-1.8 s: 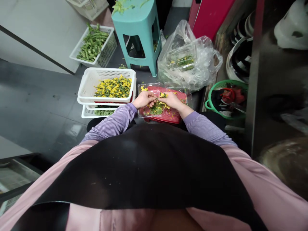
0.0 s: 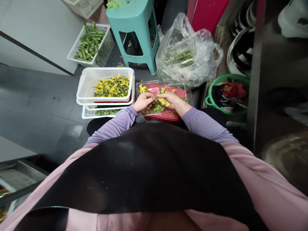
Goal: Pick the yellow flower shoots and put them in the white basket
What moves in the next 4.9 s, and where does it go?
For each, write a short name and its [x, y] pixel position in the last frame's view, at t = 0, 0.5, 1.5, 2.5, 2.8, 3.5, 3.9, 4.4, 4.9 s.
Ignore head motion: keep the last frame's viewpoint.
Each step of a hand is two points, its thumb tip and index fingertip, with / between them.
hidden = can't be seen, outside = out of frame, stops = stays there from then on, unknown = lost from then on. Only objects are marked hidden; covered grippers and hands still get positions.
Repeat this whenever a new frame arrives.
bunch of yellow flower shoots: [164, 99] [166, 98] [168, 93] [161, 96] [161, 97] [158, 99] [161, 100] [162, 104] [160, 111]
left hand: [154, 99]/[153, 101] [151, 104]/[151, 104] [147, 101]/[148, 101] [156, 96]/[153, 95] [157, 94]/[153, 92] [151, 96]/[152, 99] [153, 96]/[155, 95] [152, 105]/[152, 103] [152, 109]/[150, 111]
right hand: [156, 95]/[158, 96] [160, 93]/[161, 93] [161, 87]/[163, 87] [154, 94]/[154, 93] [153, 94]/[154, 95] [156, 100]/[154, 99] [153, 102]/[153, 99] [155, 105]/[155, 103] [152, 114]/[152, 111]

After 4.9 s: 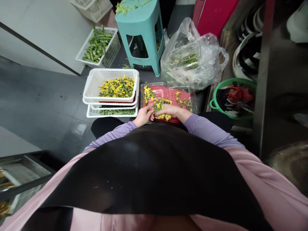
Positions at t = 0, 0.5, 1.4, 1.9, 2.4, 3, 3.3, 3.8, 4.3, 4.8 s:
bunch of yellow flower shoots: [164, 113] [173, 98] [167, 99] [168, 99] [174, 95] [168, 100] [171, 98] [175, 97] [169, 100] [176, 92]
left hand: [156, 110]/[154, 112] [154, 98]/[156, 97] [158, 97]/[161, 101] [156, 95]/[156, 102] [158, 99]/[158, 99] [158, 101]/[159, 103] [159, 97]/[160, 100] [162, 108]/[163, 108] [160, 101]/[159, 103] [156, 104]/[156, 104]
right hand: [156, 115]/[156, 113] [167, 93]/[168, 92] [159, 96]/[163, 95] [160, 93]/[164, 94] [166, 91]/[169, 91] [159, 98]/[161, 96] [164, 92]/[166, 92] [168, 91]/[172, 91] [160, 99]/[164, 96] [169, 85]/[173, 85]

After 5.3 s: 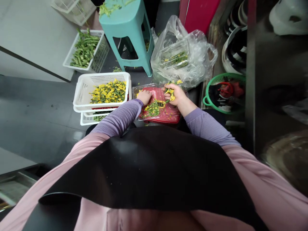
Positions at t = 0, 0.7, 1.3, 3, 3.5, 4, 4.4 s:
bunch of yellow flower shoots: [171, 92] [164, 99] [155, 102] [160, 103] [160, 103] [160, 104] [164, 103]
left hand: [149, 97]/[150, 96] [150, 94]/[150, 95] [148, 101]/[148, 100] [150, 101]/[149, 103] [151, 105]/[147, 106] [148, 105]/[148, 105] [147, 105]/[146, 108]
right hand: [163, 86]/[166, 87] [156, 96]/[159, 94] [151, 105]/[152, 104] [149, 101]/[152, 105] unknown

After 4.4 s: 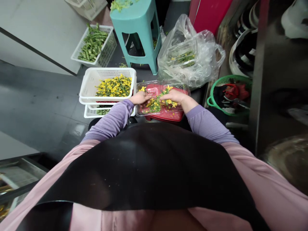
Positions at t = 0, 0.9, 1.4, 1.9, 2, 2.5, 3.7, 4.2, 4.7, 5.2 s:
bunch of yellow flower shoots: [168, 99] [163, 95] [167, 95] [164, 98] [164, 98] [170, 93] hidden [167, 95] [165, 97] [163, 99]
left hand: [151, 101]/[149, 104] [153, 94]/[154, 95] [147, 101]/[147, 102] [153, 95]/[152, 98] [154, 94]/[154, 97] [152, 100]/[155, 99] [147, 90]/[146, 95] [152, 101]/[152, 101] [157, 95]/[152, 96] [154, 94]/[151, 96]
right hand: [159, 100]/[162, 99] [155, 89]/[158, 91] [159, 87]/[163, 90] [156, 95]/[158, 95] [154, 94]/[157, 94] [161, 83]/[164, 87] unknown

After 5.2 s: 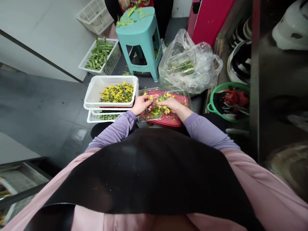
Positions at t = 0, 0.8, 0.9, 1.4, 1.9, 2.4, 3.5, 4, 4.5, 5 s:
bunch of yellow flower shoots: [164, 105] [166, 104] [166, 104] [162, 107] [165, 105] [170, 101] [163, 113] [135, 89] hidden hidden
left hand: [155, 100]/[152, 102] [152, 111]/[153, 109] [155, 110]/[156, 109] [155, 101]/[154, 102] [153, 102]/[151, 106] [157, 109]/[159, 108] [156, 115]/[153, 119] [154, 120]/[155, 122] unknown
right hand: [156, 105]/[157, 102] [159, 102]/[160, 101] [160, 103]/[161, 101] [155, 105]/[156, 103] [157, 102]/[158, 99] [163, 97]/[165, 95] [159, 118]/[158, 114] [128, 88]/[129, 87] [119, 79]/[124, 84] [158, 105]/[159, 105]

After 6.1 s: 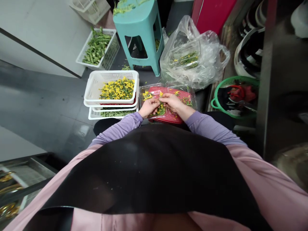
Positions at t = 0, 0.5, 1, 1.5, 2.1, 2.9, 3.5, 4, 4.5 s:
small bunch of yellow flower shoots: [162, 96] [169, 95] [168, 96] [168, 96] [162, 98] [169, 97] [167, 96] [164, 99] [166, 98]
left hand: [161, 103]/[159, 106] [150, 99]/[151, 100] [151, 98]/[152, 100] [154, 98]/[154, 98] [160, 99]/[157, 100] [150, 96]/[153, 95] [161, 99]/[160, 97] [158, 97]/[158, 96] [160, 91]/[156, 96]
right hand: [158, 100]/[162, 99] [167, 96]/[168, 95] [163, 97]/[167, 95] [163, 97]/[165, 96] [158, 101]/[160, 101] [166, 96]/[165, 95] [158, 97]/[162, 96] [156, 101]/[160, 101] [158, 98]/[162, 97]

